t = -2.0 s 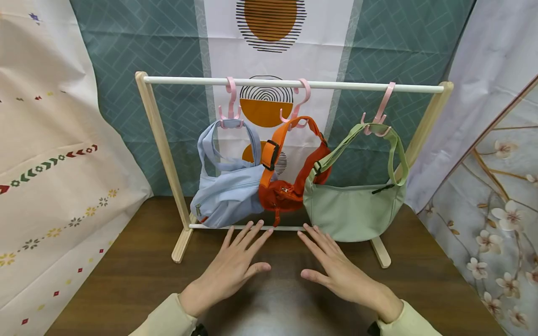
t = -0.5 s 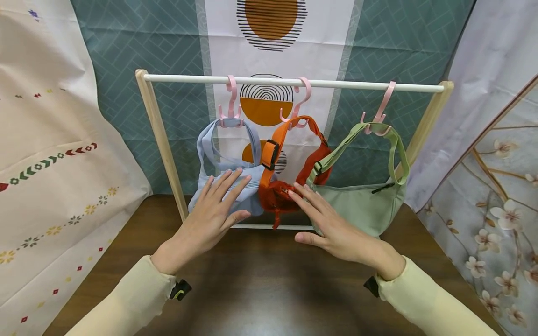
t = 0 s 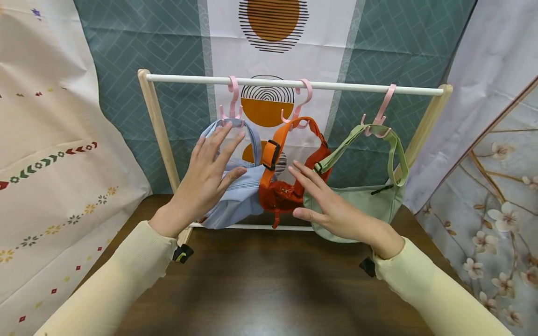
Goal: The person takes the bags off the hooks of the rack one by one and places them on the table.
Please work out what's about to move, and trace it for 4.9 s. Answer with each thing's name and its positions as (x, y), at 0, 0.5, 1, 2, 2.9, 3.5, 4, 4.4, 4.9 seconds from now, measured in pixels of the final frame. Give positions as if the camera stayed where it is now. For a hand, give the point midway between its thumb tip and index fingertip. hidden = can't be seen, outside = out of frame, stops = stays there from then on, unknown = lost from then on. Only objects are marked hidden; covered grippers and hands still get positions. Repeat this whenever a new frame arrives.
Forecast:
left hand: (241, 153) (240, 116) (242, 97) (244, 91) (239, 85) stops
right hand: (289, 189) (288, 168) (284, 149) (254, 121) (239, 128) (244, 132) (244, 124) (241, 126) (240, 134)

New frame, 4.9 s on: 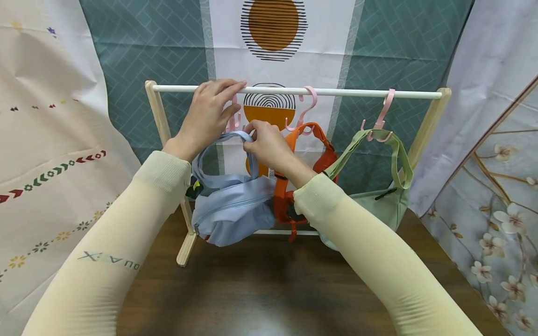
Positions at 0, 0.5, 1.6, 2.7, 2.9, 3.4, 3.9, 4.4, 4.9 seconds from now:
light blue handbag: (234, 208) (233, 210) (233, 208) (222, 218) (217, 219) (212, 218) (212, 221) (201, 230) (190, 244)
left hand: (240, 93) (233, 106) (207, 195) (200, 190) (193, 189) (187, 187) (181, 182) (177, 194) (164, 205)
right hand: (242, 140) (243, 141) (245, 140) (246, 154) (242, 162) (242, 199) (238, 199) (229, 210) (218, 221)

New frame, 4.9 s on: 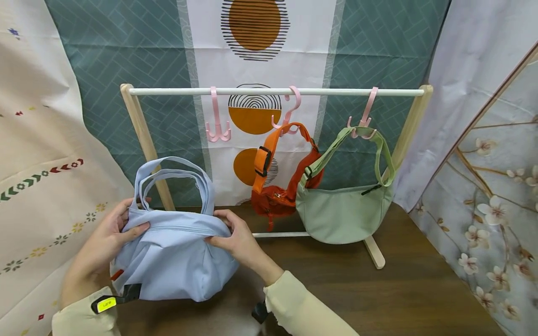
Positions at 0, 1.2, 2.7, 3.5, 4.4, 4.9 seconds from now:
light blue handbag: (176, 253) (163, 279) (167, 287) (168, 288) (162, 289) (157, 293)
left hand: (146, 214) (137, 239) (147, 252) (142, 258) (135, 257) (134, 232)
right hand: (205, 227) (192, 252) (197, 259) (201, 260) (201, 266) (205, 252)

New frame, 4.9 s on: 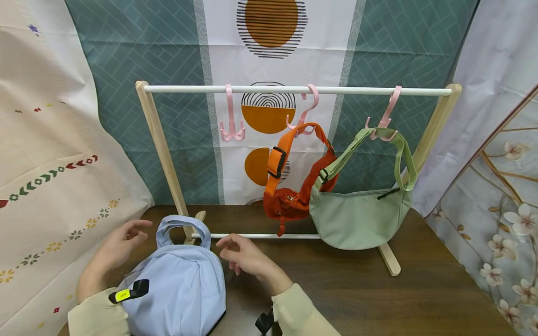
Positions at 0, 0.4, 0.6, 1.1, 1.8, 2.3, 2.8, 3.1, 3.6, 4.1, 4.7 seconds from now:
left hand: (146, 230) (171, 213) (187, 212) (202, 212) (223, 207) (244, 195) (262, 174) (266, 166) (271, 161) (279, 155) (283, 155)
right hand: (216, 252) (225, 242) (236, 234) (253, 223) (298, 201) (312, 183) (322, 151) (324, 138) (317, 109) (307, 101) (298, 101)

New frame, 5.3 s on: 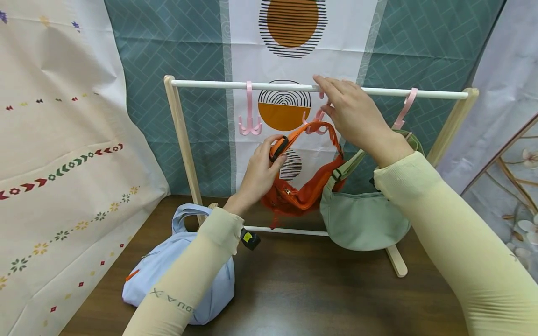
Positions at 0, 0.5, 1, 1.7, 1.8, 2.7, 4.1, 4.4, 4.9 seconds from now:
orange waist bag: (297, 195) (294, 195) (294, 187) (283, 188) (280, 188) (261, 197) (294, 183) (297, 180) (299, 179)
left hand: (282, 146) (281, 128) (292, 106) (280, 97) (278, 97) (259, 106) (241, 158) (247, 175) (246, 182)
right hand: (316, 94) (315, 92) (316, 93) (313, 96) (313, 96) (302, 179) (336, 138) (337, 132) (338, 132)

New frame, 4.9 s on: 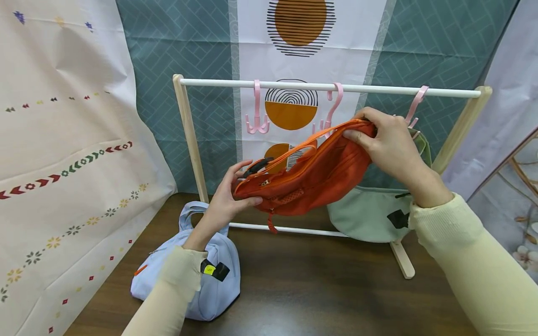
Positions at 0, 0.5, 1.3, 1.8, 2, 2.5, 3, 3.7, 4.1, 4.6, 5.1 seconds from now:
orange waist bag: (306, 177) (308, 185) (308, 201) (305, 218) (305, 224) (307, 237) (305, 249) (302, 256) (300, 260) stops
left hand: (253, 180) (246, 176) (248, 176) (247, 186) (250, 192) (253, 205) (255, 216) (256, 224) (256, 229) (256, 232) (253, 234)
right hand: (346, 130) (357, 141) (367, 174) (364, 199) (363, 205) (361, 216) (357, 227) (351, 233) (345, 238) stops

